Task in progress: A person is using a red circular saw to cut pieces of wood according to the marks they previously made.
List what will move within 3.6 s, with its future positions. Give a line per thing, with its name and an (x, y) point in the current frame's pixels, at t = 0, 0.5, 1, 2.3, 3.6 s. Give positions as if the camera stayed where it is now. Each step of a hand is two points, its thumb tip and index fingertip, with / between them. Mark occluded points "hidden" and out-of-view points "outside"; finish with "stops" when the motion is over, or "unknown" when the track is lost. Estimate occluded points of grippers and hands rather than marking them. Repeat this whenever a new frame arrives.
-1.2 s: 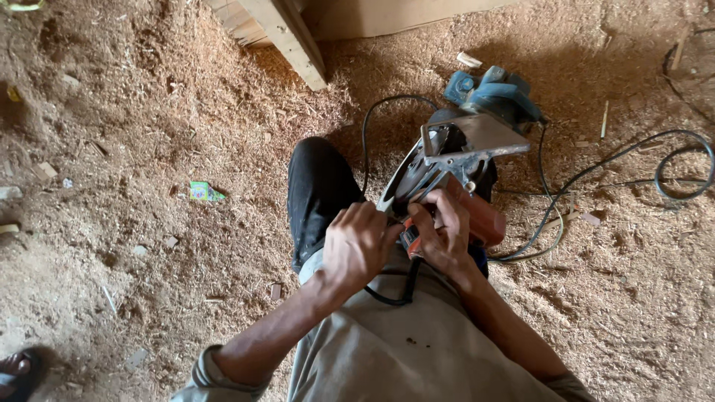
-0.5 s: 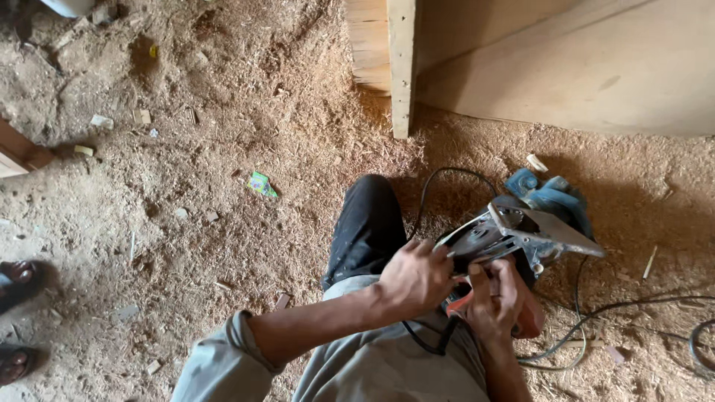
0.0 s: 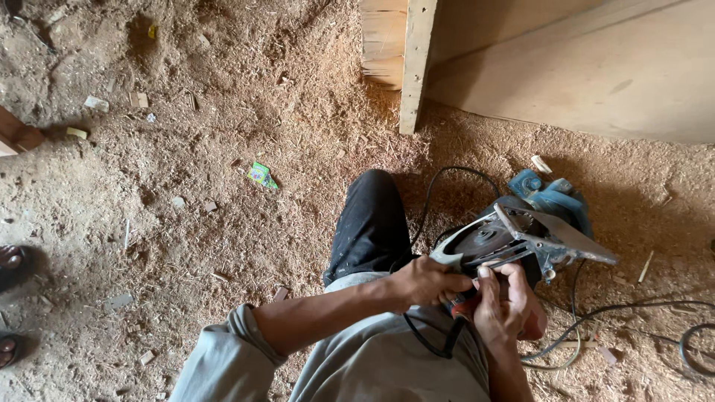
red circular saw: (508, 255) (510, 256) (511, 263) (516, 262) (622, 396)
left hand: (470, 286)/(450, 297) (467, 276)/(455, 310) (454, 296)/(432, 290) (492, 299)/(448, 293) outside
right hand: (489, 275)/(494, 284) (485, 275)/(488, 280) (481, 280)/(484, 281) (436, 336)/(437, 324) (554, 342)/(557, 349)

